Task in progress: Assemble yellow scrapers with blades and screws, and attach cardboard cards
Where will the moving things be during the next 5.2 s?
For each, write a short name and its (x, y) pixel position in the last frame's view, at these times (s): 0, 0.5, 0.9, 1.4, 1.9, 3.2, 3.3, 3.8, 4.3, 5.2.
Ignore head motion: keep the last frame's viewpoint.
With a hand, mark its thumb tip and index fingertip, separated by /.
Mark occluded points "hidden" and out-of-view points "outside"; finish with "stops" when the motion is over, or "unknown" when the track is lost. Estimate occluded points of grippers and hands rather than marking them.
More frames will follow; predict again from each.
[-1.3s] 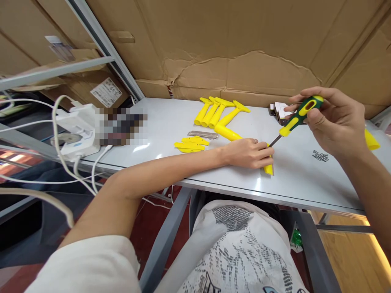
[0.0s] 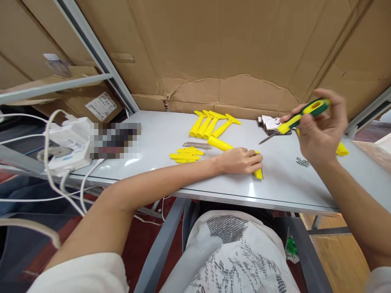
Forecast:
green and yellow screwdriver: (298, 119) (305, 142) (303, 146) (297, 147) (297, 149) (289, 153) (288, 153) (286, 153) (282, 151) (272, 151)
left hand: (257, 160)/(252, 164) (254, 158)/(251, 162) (254, 157)/(251, 161) (253, 157)/(250, 160) (253, 156)/(251, 160) (251, 149)/(257, 142) (252, 150)/(261, 141) (254, 153)/(263, 146) (252, 152)/(260, 145) (253, 150)/(256, 144)
right hand: (297, 120)/(313, 96) (301, 153)/(304, 149) (297, 157)/(308, 154) (297, 157)/(302, 153) (296, 157)/(301, 153) (287, 163)/(293, 160) (284, 162)/(291, 160) (281, 162)/(287, 160) (281, 159)/(288, 157) (260, 153)/(260, 155)

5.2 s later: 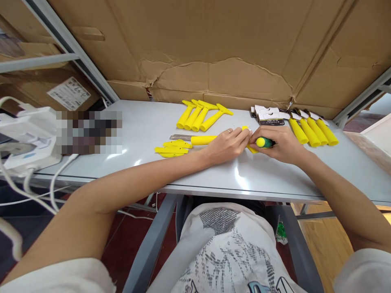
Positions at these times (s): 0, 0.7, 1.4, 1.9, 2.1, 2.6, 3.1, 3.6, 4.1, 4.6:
green and yellow screwdriver: (264, 142) (269, 142) (278, 134) (285, 138) (284, 138) (290, 135) (275, 147) (277, 139) (287, 139) (304, 105)
yellow scraper with blade: (221, 141) (221, 140) (219, 141) (215, 131) (226, 137) (231, 166) (230, 165) (230, 166) (236, 166) (221, 140)
left hand: (245, 141)/(248, 135) (243, 140)/(247, 134) (241, 140)/(249, 137) (247, 127)/(245, 122) (252, 121)/(242, 116) (256, 158)/(252, 152) (260, 157)/(253, 149) (259, 159)/(254, 150) (269, 155)/(255, 152) (247, 149)/(248, 145)
right hand: (252, 145)/(252, 146) (257, 146)/(253, 147) (269, 139)/(261, 136) (278, 150)/(287, 146) (280, 149)/(283, 148) (266, 137)/(267, 139) (255, 146)/(256, 151) (254, 148)/(255, 139) (263, 155)/(261, 139) (290, 112)/(305, 88)

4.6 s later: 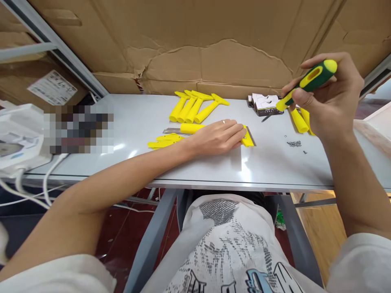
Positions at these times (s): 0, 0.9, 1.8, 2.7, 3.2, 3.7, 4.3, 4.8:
green and yellow screwdriver: (302, 87) (280, 105) (269, 109) (267, 108) (270, 109) (273, 107) (272, 110) (271, 111)
left hand: (243, 140)/(244, 136) (242, 147)/(246, 138) stops
right hand: (287, 96)/(304, 67) (271, 104)/(281, 87) (273, 103)/(279, 78) (284, 94)/(274, 73) (276, 103)/(279, 79) (291, 93)/(282, 71) (278, 106)/(281, 77) (281, 105)/(282, 80)

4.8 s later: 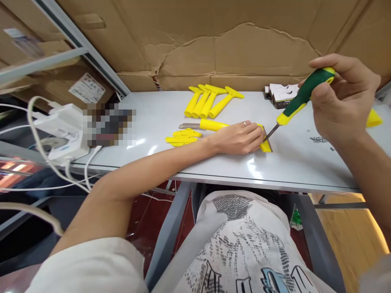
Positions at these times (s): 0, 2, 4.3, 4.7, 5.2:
right hand: (315, 93)/(318, 63) (308, 86)/(306, 61) (315, 94)/(301, 75) (315, 95)/(307, 78) (313, 86)/(308, 72)

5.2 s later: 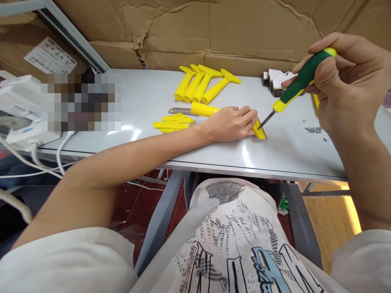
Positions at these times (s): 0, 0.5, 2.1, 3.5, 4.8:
green and yellow screwdriver: (297, 85) (296, 86) (292, 82) (276, 112) (276, 112)
yellow scraper with blade: (225, 116) (225, 116) (221, 100) (217, 74) (215, 38)
black and white cardboard card: hidden hidden (276, 76) (282, 81) (272, 56)
left hand: (255, 131)/(249, 123) (256, 130)/(250, 119) (246, 104)/(252, 102) (228, 72)/(241, 41) (206, 26)/(198, 25)
right hand: (318, 64)/(313, 47) (314, 73)/(308, 53) (295, 82)/(290, 72) (287, 89)/(281, 77) (279, 82)/(276, 55)

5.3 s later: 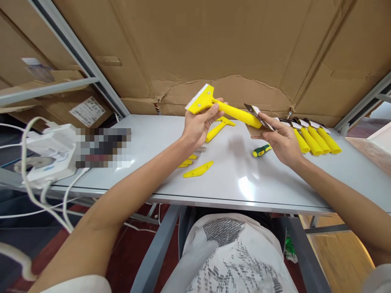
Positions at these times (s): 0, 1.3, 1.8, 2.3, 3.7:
yellow scraper with blade: (222, 107) (237, 116) (239, 117) (234, 114) (255, 134)
black and white cardboard card: (258, 118) (269, 114) (272, 119) (263, 122) (244, 128)
left hand: (222, 103)/(217, 102) (225, 112)/(218, 122) (228, 112)/(225, 118) (223, 107)/(219, 111) (245, 130)/(243, 131)
right hand: (262, 133)/(257, 115) (273, 119)/(278, 97) (267, 129)/(278, 98) (269, 122)/(275, 97) (253, 140)/(251, 127)

